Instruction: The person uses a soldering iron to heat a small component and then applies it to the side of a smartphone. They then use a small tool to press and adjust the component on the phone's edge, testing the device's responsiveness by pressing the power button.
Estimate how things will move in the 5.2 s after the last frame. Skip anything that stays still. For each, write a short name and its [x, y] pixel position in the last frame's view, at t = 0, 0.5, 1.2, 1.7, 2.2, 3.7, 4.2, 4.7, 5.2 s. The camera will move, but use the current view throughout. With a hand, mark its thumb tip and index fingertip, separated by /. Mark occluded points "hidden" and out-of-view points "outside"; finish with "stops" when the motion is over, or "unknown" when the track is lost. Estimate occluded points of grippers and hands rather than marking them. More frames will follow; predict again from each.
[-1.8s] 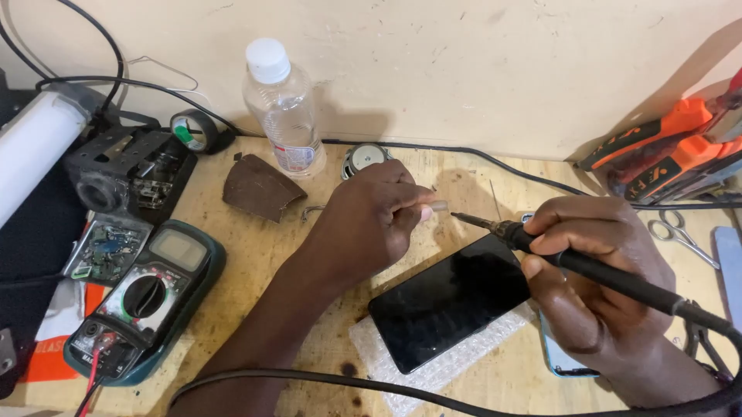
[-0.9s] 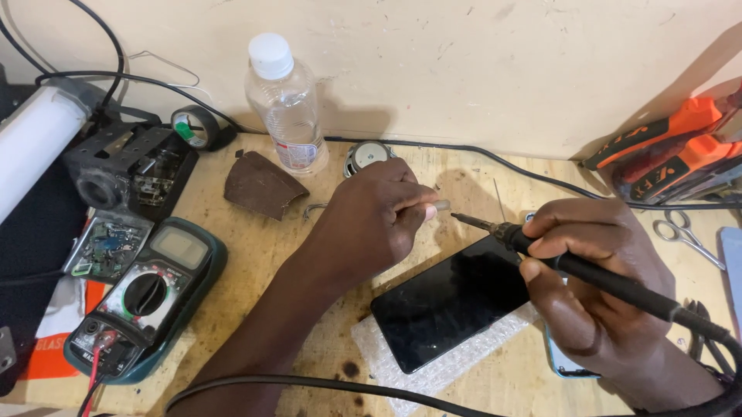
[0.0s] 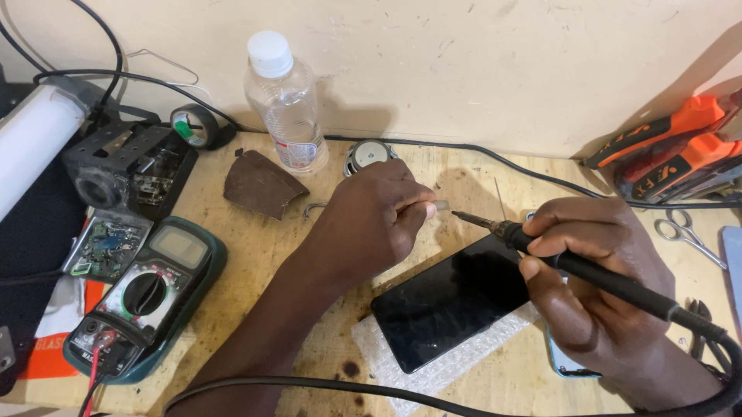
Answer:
black soldering iron: [566, 262] [563, 258] [564, 258] [562, 256] [564, 259] [594, 251] [695, 180] [678, 155] [638, 179]
short translucent glue stick: [435, 206] [435, 207] [436, 207] [435, 206] [434, 207] [435, 209] [426, 212] [415, 214] [435, 208]
left hand: [427, 209]/[441, 206] [427, 209]/[437, 211] [429, 209]/[441, 208] [425, 209]/[439, 207] [427, 211]/[438, 205] [424, 210]/[421, 220] [522, 291]/[460, 252] [511, 318]/[493, 314] [437, 211]/[400, 216]
right hand: [532, 260]/[543, 244] [531, 256]/[541, 242] [532, 256]/[540, 240] [532, 256]/[541, 239] [532, 257]/[541, 241] [561, 243]/[577, 231] [719, 210]/[738, 198] [704, 166]/[718, 148] [639, 191]/[655, 179]

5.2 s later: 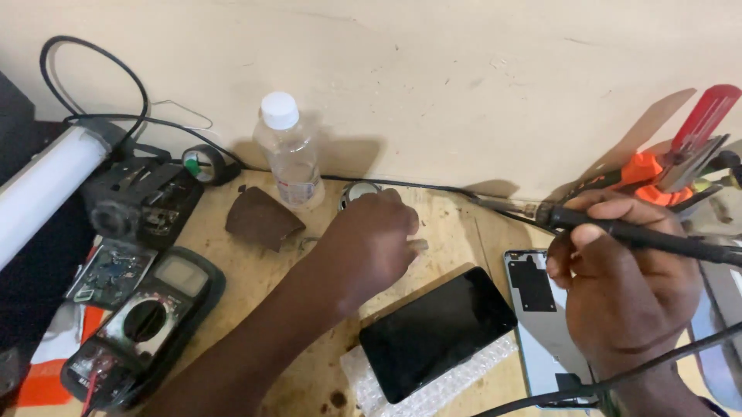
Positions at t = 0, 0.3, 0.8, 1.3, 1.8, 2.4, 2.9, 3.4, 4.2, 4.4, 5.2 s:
black soldering iron: [586, 224] [552, 250] [553, 282] [542, 284] [539, 286] [537, 285] [535, 285] stops
short translucent glue stick: [417, 244] [414, 245] [404, 238] [418, 244] stops
left hand: [420, 246]/[386, 251] [406, 241]/[401, 258] [411, 239]/[416, 240] stops
right hand: [587, 233]/[598, 223] [538, 251]/[557, 245] [535, 269]/[556, 276] [513, 281]/[529, 272] [510, 282]/[524, 273] [507, 281]/[522, 274] [509, 281]/[520, 274] stops

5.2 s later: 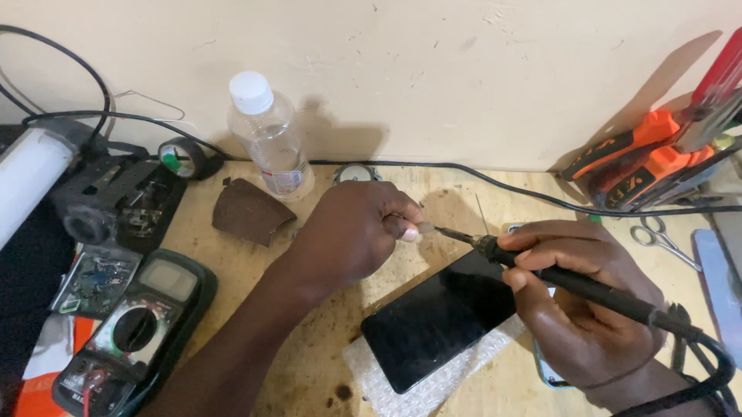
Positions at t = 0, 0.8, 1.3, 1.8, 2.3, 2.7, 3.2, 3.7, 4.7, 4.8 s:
black soldering iron: [545, 272] [544, 271] [548, 270] [545, 272] [544, 272] [541, 275] [538, 279] [534, 285] [577, 231] [581, 211]
right hand: [514, 266]/[527, 260] [513, 268]/[527, 257] [519, 268]/[531, 258] [515, 268]/[529, 259] [516, 269]/[525, 263] [515, 275]/[521, 265] [516, 279]/[513, 272] [520, 290]/[505, 281] [567, 239]/[581, 230] [593, 212]/[601, 209]

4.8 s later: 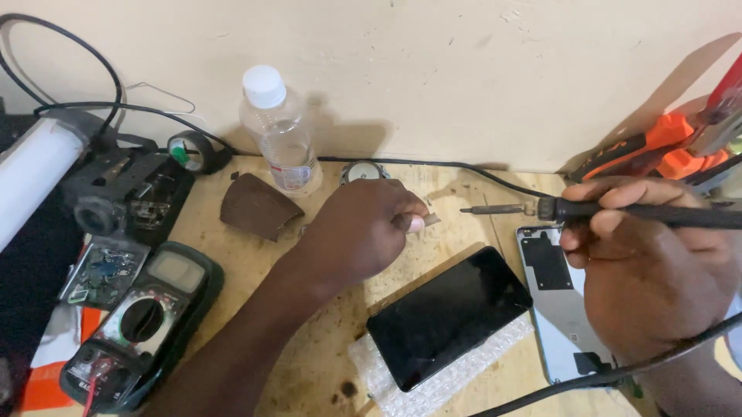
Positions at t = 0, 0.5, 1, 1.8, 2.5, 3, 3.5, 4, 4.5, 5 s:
black soldering iron: [591, 212] [568, 206] [628, 210] [656, 236] [640, 270] [631, 288] [630, 257] [615, 225] [615, 223] [610, 219]
short translucent glue stick: [427, 220] [423, 221] [415, 218] [408, 230] hidden hidden hidden hidden hidden hidden
black smartphone: [449, 317] [449, 317] [449, 317] [487, 305] [470, 233] [466, 226] [455, 225] [447, 223] stops
left hand: [416, 217]/[428, 219] [414, 220]/[424, 216] [411, 218]/[391, 226] [458, 363]/[462, 287] [486, 256]/[479, 202] [482, 249]/[484, 225] [479, 247]/[476, 230] [473, 241]/[472, 222] [477, 240]/[468, 232] [476, 238]/[466, 230]
right hand: [604, 212]/[612, 209] [602, 204]/[593, 195] [664, 227]/[679, 221] [683, 253]/[694, 256] unknown

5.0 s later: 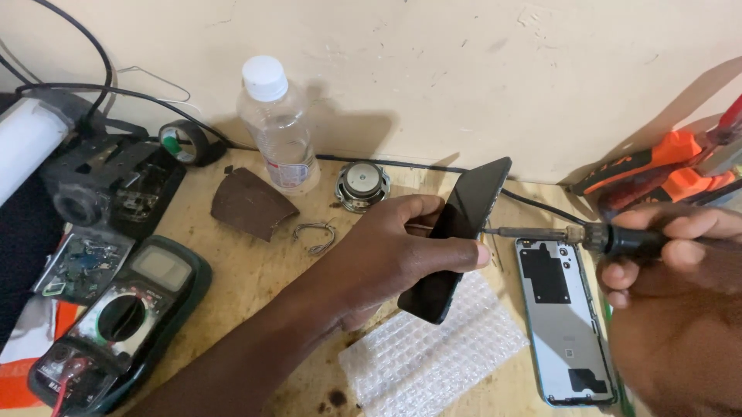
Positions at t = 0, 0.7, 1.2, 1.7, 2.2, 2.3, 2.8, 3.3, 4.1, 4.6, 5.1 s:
black soldering iron: [623, 241] [625, 236] [624, 236] [624, 236] [630, 234] [624, 232] [623, 232] [622, 232] [637, 232] [714, 214] [700, 251]
black smartphone: [456, 237] [454, 236] [454, 236] [454, 237] [455, 233] [455, 233] [455, 232] [455, 233] [454, 233] [463, 231] [475, 226]
left hand: [486, 255]/[474, 244] [486, 254]/[481, 234] [484, 255]/[482, 235] [484, 254]/[481, 234] [485, 248]/[471, 243] [489, 247]/[472, 243] [485, 248]/[476, 241] [485, 247]/[474, 239] [486, 247]/[473, 239] [487, 256]/[484, 232] [487, 265]/[495, 194]
right hand: [684, 265]/[686, 243] [693, 263]/[682, 237] [688, 259]/[683, 235] [684, 258]/[681, 237] [692, 254]/[689, 236] [683, 254]/[681, 234] [682, 253]/[681, 233] [677, 253]/[679, 233] [698, 255]/[695, 235] [697, 305]/[685, 301] [674, 268]/outside

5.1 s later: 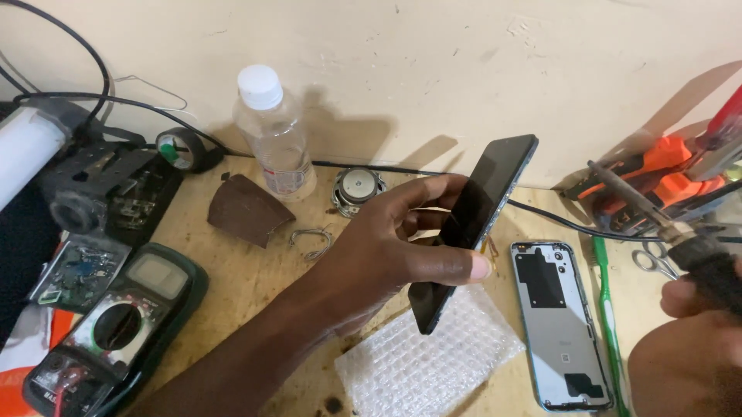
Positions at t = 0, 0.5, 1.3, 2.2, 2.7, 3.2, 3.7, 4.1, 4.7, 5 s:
black soldering iron: [693, 253] [677, 266] [658, 269] [649, 270] [663, 244] [174, 344] outside outside [4, 308] [4, 308]
black smartphone: [471, 229] [472, 228] [465, 222] [440, 215] [441, 212] [503, 241] [434, 230] [419, 245] [450, 233] [446, 223]
left hand: [482, 268]/[490, 198] [475, 271]/[484, 188] [461, 239]/[481, 195] [423, 203]/[478, 205] [446, 228]/[476, 212] [498, 275]/[495, 194] [434, 261]/[465, 208] [435, 277]/[449, 214] [467, 256]/[474, 185] [463, 249]/[468, 173]
right hand: [668, 270]/[740, 344] [676, 274]/[686, 309] [694, 305]/[653, 287] [696, 306]/[673, 277] [703, 268]/[651, 284] [114, 380]/[75, 313] outside outside [512, 265]/[488, 218] [491, 260]/[479, 219]

